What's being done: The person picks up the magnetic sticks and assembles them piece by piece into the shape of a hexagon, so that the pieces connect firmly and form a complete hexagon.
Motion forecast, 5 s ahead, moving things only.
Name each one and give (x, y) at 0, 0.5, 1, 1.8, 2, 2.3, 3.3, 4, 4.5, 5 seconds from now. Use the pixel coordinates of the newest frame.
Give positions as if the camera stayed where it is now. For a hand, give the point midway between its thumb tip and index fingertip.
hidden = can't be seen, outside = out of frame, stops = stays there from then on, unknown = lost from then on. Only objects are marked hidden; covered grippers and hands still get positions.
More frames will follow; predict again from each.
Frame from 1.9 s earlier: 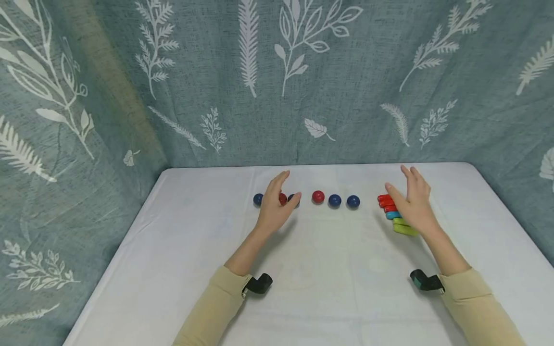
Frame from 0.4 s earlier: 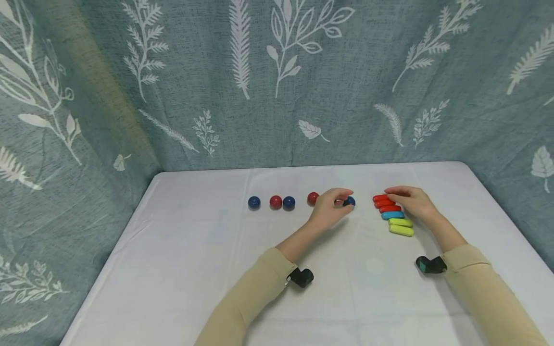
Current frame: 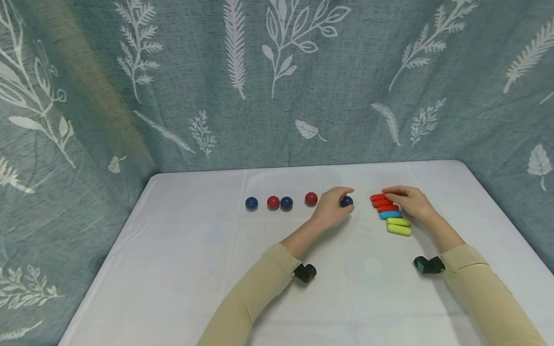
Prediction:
dark blue magnetic ball: (346, 202) (348, 204) (351, 207) (346, 221) (340, 225) (329, 232) (295, 258) (288, 267) (284, 275) (283, 279)
red magnetic stick: (379, 197) (379, 198) (379, 198) (372, 197) (370, 198) (366, 198) (342, 216) (322, 239) (304, 257) (298, 267)
left hand: (340, 197) (343, 202) (343, 205) (337, 220) (331, 224) (321, 230) (288, 255) (279, 263) (276, 272) (274, 275)
right hand: (371, 192) (370, 192) (369, 192) (360, 193) (357, 194) (352, 196) (329, 216) (309, 238) (293, 255) (286, 265)

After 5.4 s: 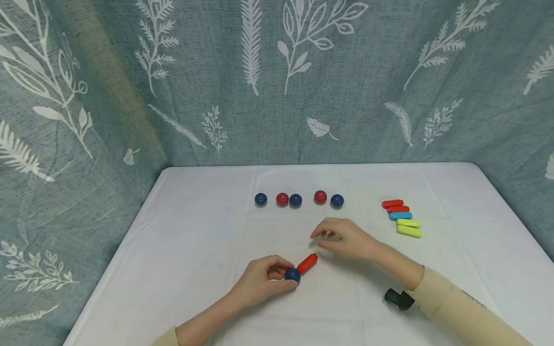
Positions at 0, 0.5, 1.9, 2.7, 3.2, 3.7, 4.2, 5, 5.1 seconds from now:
dark blue magnetic ball: (337, 201) (336, 201) (325, 239) (320, 250) stops
red magnetic stick: (392, 204) (392, 204) (392, 204) (392, 204) (392, 204) (392, 204) (392, 203) (375, 205) (369, 208)
left hand: (284, 272) (284, 273) (284, 273) (284, 273) (299, 252) (311, 249) stops
right hand: (304, 237) (325, 198) (312, 238) (306, 248) (307, 248) (322, 242) (372, 200) (358, 205) (352, 208)

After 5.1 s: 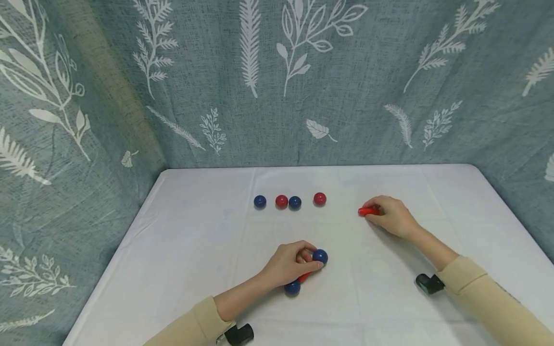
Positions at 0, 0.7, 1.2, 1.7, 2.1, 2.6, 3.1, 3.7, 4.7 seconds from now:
dark blue magnetic ball: (293, 286) (288, 286) (288, 287) (275, 288) (273, 290) (273, 290) (274, 295) stops
red magnetic stick: (306, 275) (301, 275) (301, 276) hidden hidden hidden (286, 285) (286, 286) (288, 281)
dark blue magnetic ball: (320, 257) (317, 258) (317, 258) (306, 257) (304, 259) (304, 259) (303, 260) (303, 260) (304, 270)
red magnetic stick: (369, 210) (334, 244) (331, 248) (324, 252) (323, 255) (322, 254) (321, 252) (321, 253) (321, 248)
red magnetic ball: (319, 199) (319, 199) (319, 199) (319, 199) (320, 199) (324, 205) (335, 235) (334, 242) (334, 244)
left hand: (308, 255) (304, 256) (304, 256) (306, 255) (305, 257) (305, 256) (304, 256) (304, 256) (322, 243)
right hand: (351, 210) (318, 243) (315, 248) (310, 249) (309, 202) (309, 205) (319, 232) (320, 240) (367, 207)

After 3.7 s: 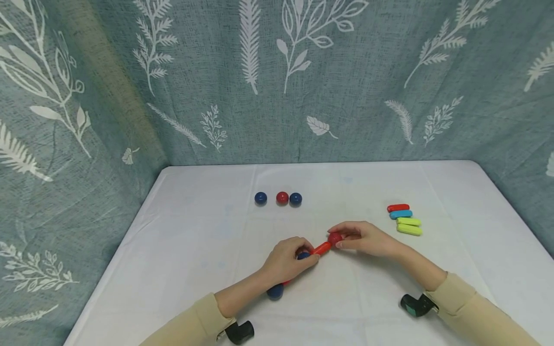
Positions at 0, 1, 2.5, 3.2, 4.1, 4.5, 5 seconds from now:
dark blue magnetic ball: (275, 291) (274, 291) (269, 289) (260, 288) (227, 273) stops
red magnetic stick: (287, 282) (289, 277) (285, 276) (278, 275) (245, 265) stops
dark blue magnetic ball: (304, 257) (305, 266) (302, 267) (295, 267) (264, 256) stops
red magnetic ball: (335, 238) (335, 241) (332, 243) (326, 245) (305, 249) stops
red magnetic stick: (398, 208) (398, 207) (354, 234) (344, 242) (322, 251) stops
dark blue magnetic ball: (296, 199) (296, 199) (296, 199) (296, 199) (296, 199) (296, 200) (328, 223)
left hand: (304, 252) (323, 240) (321, 242) (315, 244) (308, 250) stops
right hand: (321, 237) (367, 204) (336, 233) (330, 240) (292, 202) (281, 201) (312, 224)

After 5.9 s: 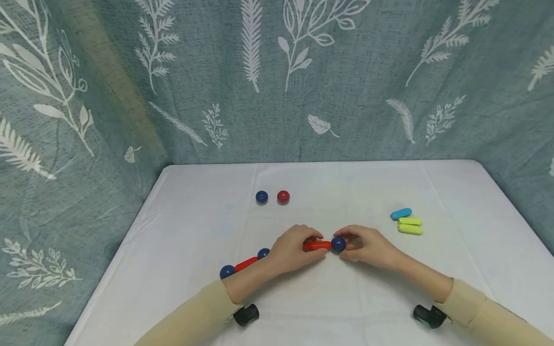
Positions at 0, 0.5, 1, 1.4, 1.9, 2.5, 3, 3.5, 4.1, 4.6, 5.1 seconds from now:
dark blue magnetic ball: (228, 273) (230, 272) (222, 274) (218, 275) (216, 277) (204, 279) (196, 279) stops
red magnetic stick: (246, 263) (249, 263) (241, 266) (237, 267) (235, 267) (223, 271) (215, 271) stops
dark blue magnetic ball: (264, 254) (267, 256) (260, 256) (256, 257) (254, 258) (242, 261) (234, 262) stops
red magnetic stick: hidden (282, 251) (275, 253) (271, 254) (268, 254) (261, 256) (253, 257) stops
red magnetic ball: (306, 246) hidden hidden hidden hidden (276, 248) (269, 249) (268, 249) (268, 249) (268, 248) (276, 236)
dark blue magnetic ball: (338, 244) (342, 245) (335, 247) (331, 247) (328, 246) (316, 247) (308, 248) (308, 248) (308, 247) (308, 242) (305, 238)
light blue magnetic stick: (401, 213) (401, 213) (399, 214) (377, 219) (348, 241) (335, 246) (327, 250) (326, 250) (327, 249) (328, 244) (323, 238)
red magnetic ball: (283, 197) (283, 197) (283, 197) (283, 197) (283, 197) (283, 197) (283, 197) (284, 200) (334, 218) (348, 239) (341, 236)
left hand: (313, 243) (329, 243) (323, 245) (319, 245) (317, 244) (316, 246) (310, 249) (308, 249) (310, 248) (311, 243) (305, 237)
right hand: (324, 243) (356, 224) (378, 213) (361, 218) (334, 239) (322, 243) (296, 207) (270, 203) (317, 220) (331, 237) (314, 237)

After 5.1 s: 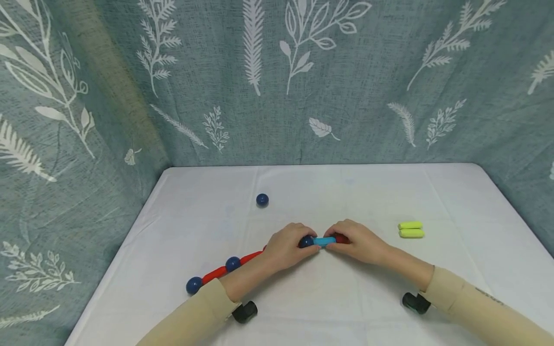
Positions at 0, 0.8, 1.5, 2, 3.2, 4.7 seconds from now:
dark blue magnetic ball: (195, 285) (239, 268) (292, 286) (329, 302) (342, 285) (341, 287)
red magnetic stick: (214, 275) (249, 247) (286, 274) (315, 295) (321, 284) (320, 289)
dark blue magnetic ball: (233, 264) (256, 233) (268, 253) hidden (300, 282) (298, 291)
red magnetic stick: (251, 258) (273, 227) (281, 242) (296, 253) (295, 268) (290, 271)
red magnetic ball: (276, 239) (288, 220) (294, 230) (298, 241) hidden (283, 252)
red magnetic stick: hidden (305, 217) (308, 220) (305, 225) (298, 229) hidden
dark blue magnetic ball: (306, 241) (320, 213) (321, 211) (310, 211) (304, 216) (299, 220)
light blue magnetic stick: (324, 241) (338, 215) (338, 213) (327, 213) (321, 216) (312, 218)
red magnetic ball: (342, 239) (353, 214) (353, 213) (343, 211) (338, 215) (329, 218)
left hand: (306, 241) (240, 249) (281, 279) (312, 292) (291, 271) (301, 219)
right hand: (315, 241) (327, 216) (326, 214) (317, 213) (315, 217) (340, 213)

